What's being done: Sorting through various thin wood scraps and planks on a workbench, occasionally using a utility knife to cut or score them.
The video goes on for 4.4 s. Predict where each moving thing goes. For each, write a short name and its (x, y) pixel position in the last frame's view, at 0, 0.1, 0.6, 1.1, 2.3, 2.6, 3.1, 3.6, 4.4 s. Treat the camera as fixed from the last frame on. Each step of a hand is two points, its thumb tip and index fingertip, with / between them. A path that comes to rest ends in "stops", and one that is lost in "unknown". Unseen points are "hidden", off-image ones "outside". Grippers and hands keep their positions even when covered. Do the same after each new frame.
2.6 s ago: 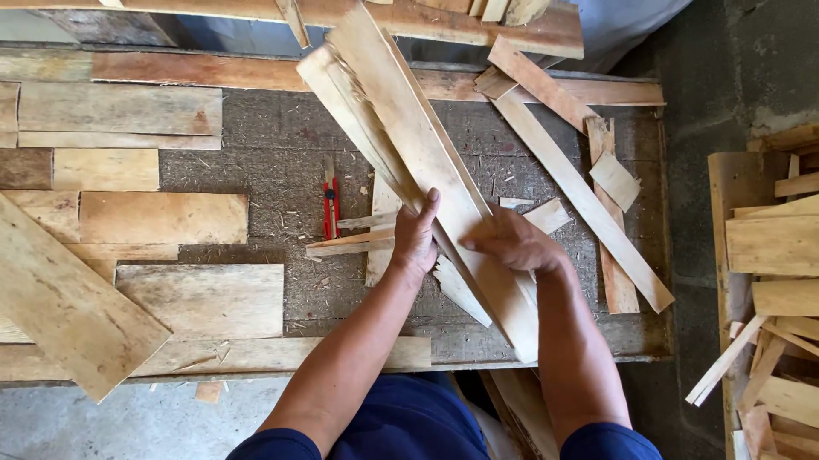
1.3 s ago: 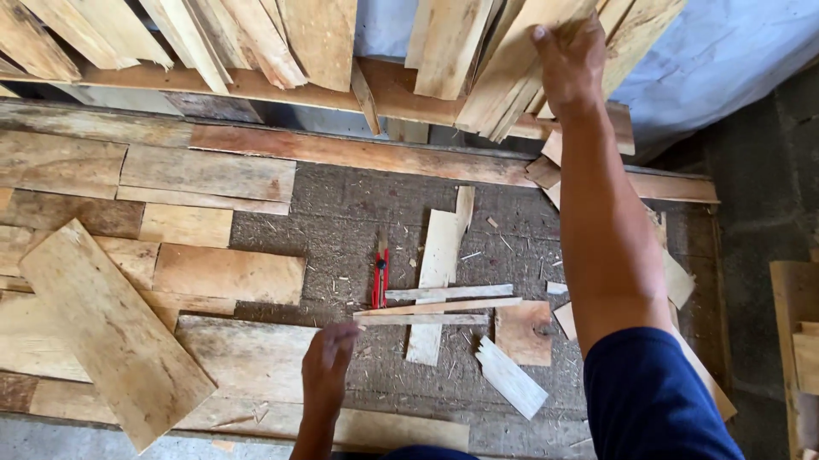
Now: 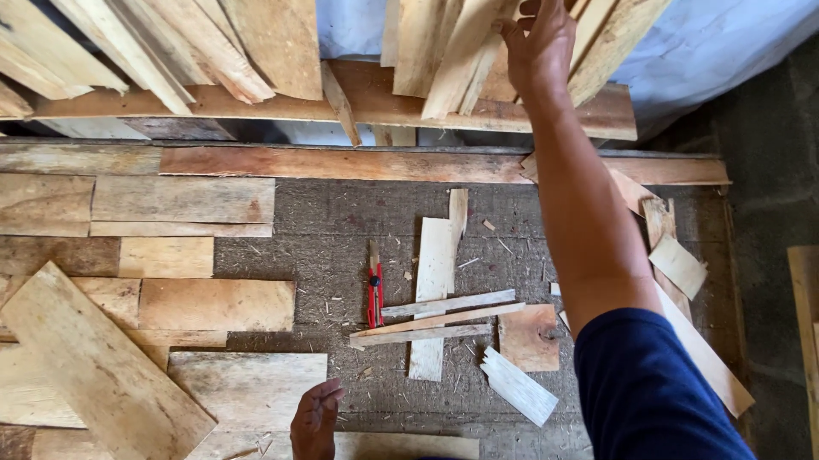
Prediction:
bundle of long pale planks: (471, 45) (454, 79) stops
short orange wood strip: (630, 189) (630, 189) (595, 164) (601, 155) (616, 195) (581, 273) (536, 311) (519, 325) (515, 316)
mottled grey wood strip: (537, 161) (537, 161) (537, 161) (537, 161) (570, 159) (536, 224) (532, 259) stops
small wood rectangle with one dark-stained side: (678, 266) (678, 266) (678, 266) (678, 266) (678, 266) (678, 266) (668, 254) (666, 248) (532, 284)
left hand: (331, 398)/(331, 384) (334, 394)/(334, 380) (395, 371)/(384, 363) (435, 370)/(413, 352) (446, 362)/(425, 340) (462, 327)/(445, 312) (471, 321)/(468, 309) (452, 314)/(444, 301) (438, 293)/(442, 287)
right hand: (497, 19)/outside (506, 55)/(532, 32) (624, 215)/(643, 191) (613, 187)/(619, 144) (552, 196)/(557, 166) (519, 286)/(511, 256) (665, 270)/(675, 239) (695, 271)/(694, 261) (630, 361)/(641, 337)

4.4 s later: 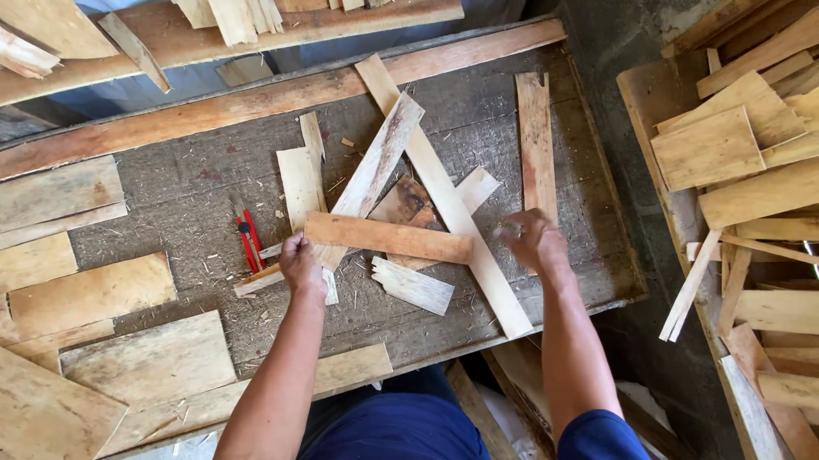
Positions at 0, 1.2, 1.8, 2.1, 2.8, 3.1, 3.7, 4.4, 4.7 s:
short orange wood strip: (389, 238) (360, 241) (360, 241) (360, 241) (360, 241) (360, 241) (354, 244) (453, 192) (383, 184)
wide tan plank with broken end: (536, 166) (342, 178) (203, 71) outside outside (84, 34) hidden hidden hidden
bunch of thin wood sticks: (264, 275) (264, 275) (264, 275) (264, 275) (264, 275) (264, 275) (267, 274) (296, 267) (300, 269)
left hand: (305, 239)/(306, 232) (346, 237)/(344, 237) (212, 234)/(199, 217) (218, 308)/(216, 297) (206, 336)/(215, 326) (212, 288)/(206, 282) (272, 264)/(275, 238) (319, 271)/(308, 254) (345, 242)/(340, 216)
right hand: (494, 245)/(504, 219) (363, 251)/(349, 242) (257, 153)/(243, 150) outside outside outside (398, 274)/(388, 229) (455, 240)/(480, 211) (368, 231)/(394, 221)

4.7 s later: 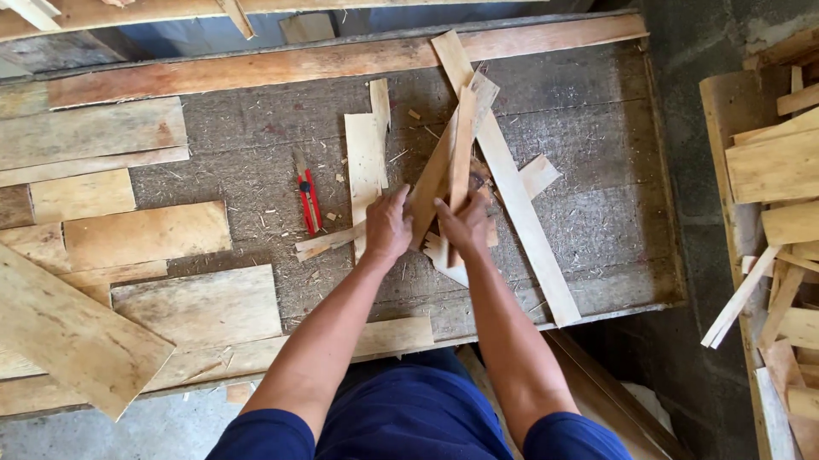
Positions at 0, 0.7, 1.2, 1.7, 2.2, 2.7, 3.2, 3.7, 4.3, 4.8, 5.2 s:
short orange wood strip: (461, 160) (463, 143) (552, 183) (465, 196) (380, 198) (344, 226) (353, 232) (354, 237) (357, 240) (358, 239) (354, 253)
long pale wood strip: (507, 179) (507, 179) (507, 179) (507, 179) (507, 179) (511, 174) (460, 164) (380, 186) (384, 173) (408, 146) (374, 164)
mottled grey wood strip: (442, 164) (445, 168) (524, 192) (447, 199) (367, 169) (323, 161) (323, 162) (321, 167) (321, 167) (322, 164) (308, 165)
cream rectangular wood slat: (366, 179) (366, 179) (366, 179) (366, 179) (366, 179) (366, 179) (366, 179) (388, 198) (397, 191) (423, 197) (402, 193)
bunch of thin wood sticks: (358, 233) (367, 225) (353, 194) (393, 198) (388, 215) (342, 213) (351, 217) (352, 218) (355, 221) (356, 225) (363, 285)
left hand: (406, 212)/(406, 186) (351, 235)/(357, 219) (349, 220)/(349, 209) (399, 232)/(402, 224) (397, 223)/(393, 223) (350, 217)/(346, 213) (355, 220)/(353, 214) (355, 225)/(357, 217) (360, 231)/(359, 224) (365, 239)/(341, 231) (413, 231)/(387, 196)
right hand: (438, 204)/(460, 199) (441, 197)/(466, 178) (520, 234)/(521, 217) (434, 249)/(442, 226) (391, 253)/(410, 220) (515, 234)/(544, 201) (477, 252)/(500, 224) (395, 240)/(415, 209) (425, 219)/(427, 215) (433, 257)/(446, 226) (427, 257)/(402, 246)

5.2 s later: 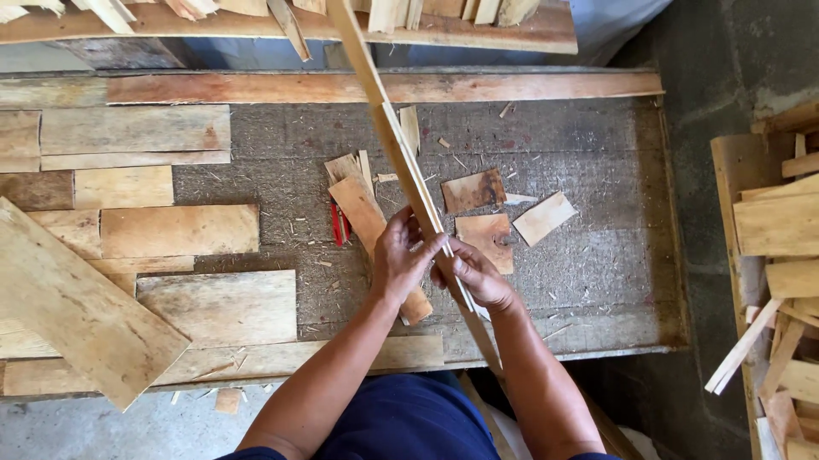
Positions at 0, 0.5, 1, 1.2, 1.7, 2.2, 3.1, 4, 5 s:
long pale wood strip: (409, 172) (433, 155) (417, 197) (420, 211) (413, 199) (413, 199) (413, 199) (409, 205) (410, 192)
cream rectangular wood slat: (429, 204) (383, 196) (351, 195) (349, 187) (410, 88) outside hidden hidden hidden
orange wood square with knot: (486, 241) (486, 241) (486, 241) (486, 241) (486, 241) (486, 241) (486, 241) (490, 230) (572, 240)
left hand: (445, 236)/(419, 204) (411, 201)/(414, 189) (381, 200)/(371, 186) (391, 207)/(370, 186) (417, 206)/(360, 167) (349, 267)/(323, 245) (371, 269)/(363, 269) (439, 236)/(436, 234) (437, 227)/(412, 225)
right hand: (456, 262)/(428, 252) (462, 220)/(443, 213) (446, 242)/(451, 207) (438, 246)/(452, 210) (441, 150)/(436, 146) outside (516, 177)/(509, 166) (487, 242)/(511, 219) (566, 241)/(560, 202)

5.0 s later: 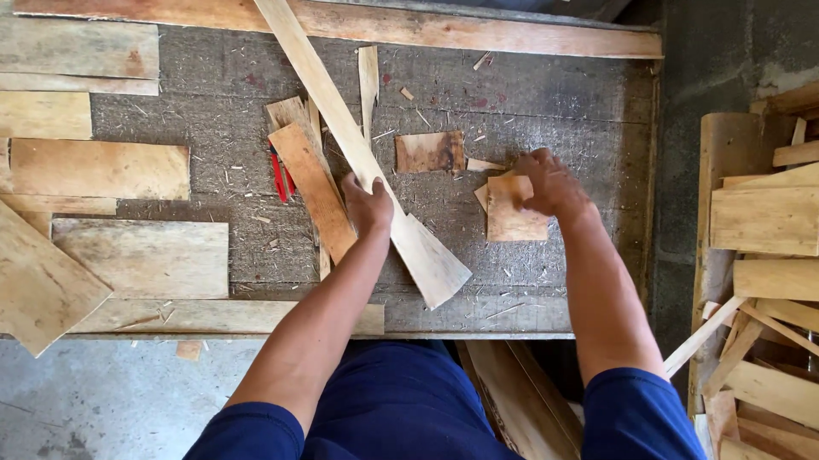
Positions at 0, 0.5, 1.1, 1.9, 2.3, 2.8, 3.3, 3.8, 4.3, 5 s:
short orange wood strip: (315, 192) (315, 192) (315, 192) (315, 192) (315, 192) (315, 192) (315, 192) (271, 207) (301, 178) (434, 166)
long pale wood strip: (352, 141) (353, 147) (353, 147) (355, 152) (417, 133) (469, 122) stops
mottled grey wood strip: (289, 115) (289, 115) (289, 115) (289, 115) (289, 115) (289, 115) (289, 115) (251, 115) (271, 92) (419, 81)
small wood rectangle with one dark-stained side: (429, 152) (435, 144) (433, 136) (226, 221) (208, 249) (222, 248) (264, 229) (221, 236) (127, 274) (93, 268)
orange wood square with knot: (517, 208) (512, 199) (516, 173) (265, 242) (250, 267) (262, 267) (282, 266) (223, 272) (136, 299) (96, 295)
small pale pink wood rectangle: (485, 195) (482, 191) (517, 141) (239, 206) (222, 231) (238, 231) (282, 220) hidden hidden hidden
white wood scrap with jagged end: (442, 259) (442, 259) (442, 259) (442, 259) (442, 259) (442, 259) (368, 240) (230, 274) (148, 313) (111, 309)
left hand: (378, 183)/(353, 178) (411, 151)/(421, 121) (416, 148)/(414, 144) (253, 243)/(246, 241) (238, 272)/(231, 274) (246, 271)/(242, 268) (282, 261)/(282, 259) (225, 278)/(226, 282) (134, 314)/(130, 314) (92, 315)/(91, 306)
right hand: (519, 209)/(519, 167) (517, 206)/(518, 159) (539, 182)/(537, 180) (377, 230)/(399, 202) (474, 186)/(472, 190) (436, 248)/(460, 225) (374, 248)/(379, 241) (273, 252)/(290, 215) (304, 236)/(316, 193) (298, 215)/(311, 206)

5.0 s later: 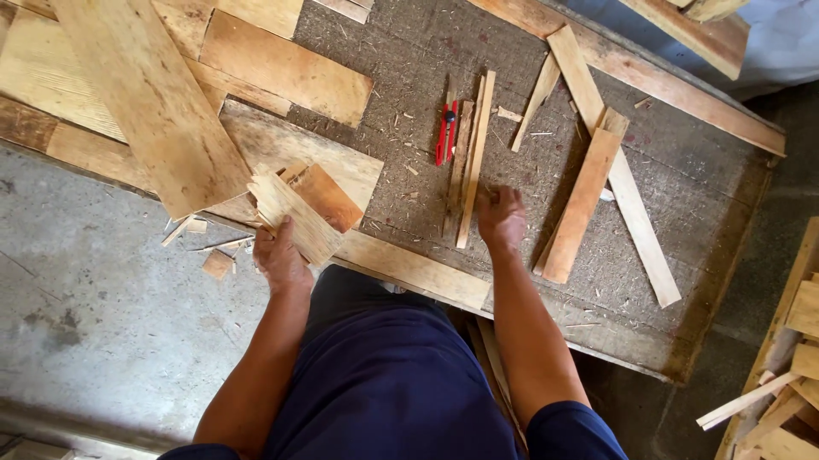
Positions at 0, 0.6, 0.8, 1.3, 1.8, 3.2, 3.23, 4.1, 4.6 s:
bunch of thin wood sticks: (470, 160) (470, 160) (470, 160) (470, 160) (470, 160) (470, 160) (470, 160) (504, 161) (459, 138)
orange wood square with knot: (325, 199) (221, 251) (225, 261) (270, 240) (363, 199) hidden hidden hidden hidden
white wood scrap with jagged end: (294, 217) (203, 280) (204, 290) (240, 258) (330, 212) hidden hidden hidden hidden
narrow tapered wood scrap: (539, 95) (539, 95) (550, 89) (537, 102) (502, 109) hidden hidden hidden hidden
left hand: (289, 216)/(280, 207) (191, 286)/(192, 275) (192, 295)/(195, 285) (227, 267)/(224, 254) (327, 214)/(317, 211) (152, 245)/(148, 266) (148, 239)/(142, 259) (454, 189)/(445, 179) (485, 176)/(485, 185)
right hand: (482, 197)/(494, 194) (516, 124)/(522, 97) (517, 117)/(517, 112) (520, 129)/(532, 121) (488, 141)/(493, 146) (341, 261)/(339, 241) (360, 254)/(360, 235) (506, 225)/(521, 221) (478, 219)/(482, 211)

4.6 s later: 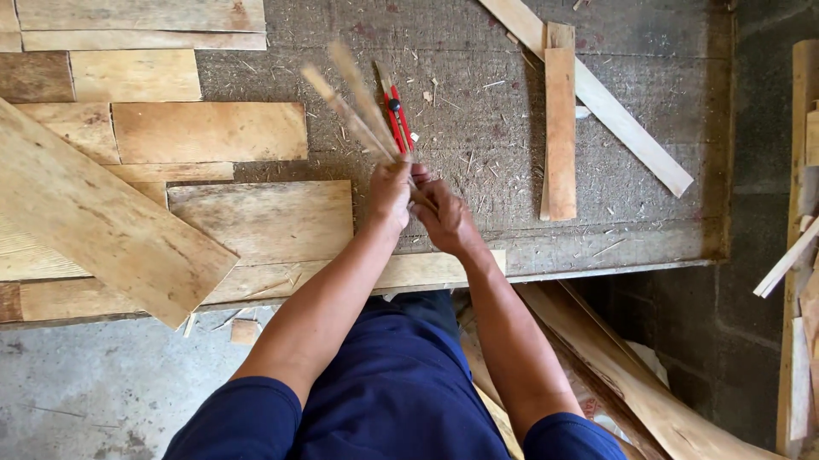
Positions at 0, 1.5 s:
mottled grey wood strip: (559, 37) (511, 88)
bunch of thin wood sticks: (369, 128) (357, 185)
left hand: (413, 154)/(417, 163) (388, 178)/(403, 184)
right hand: (424, 201)/(425, 190) (596, 171)/(611, 134)

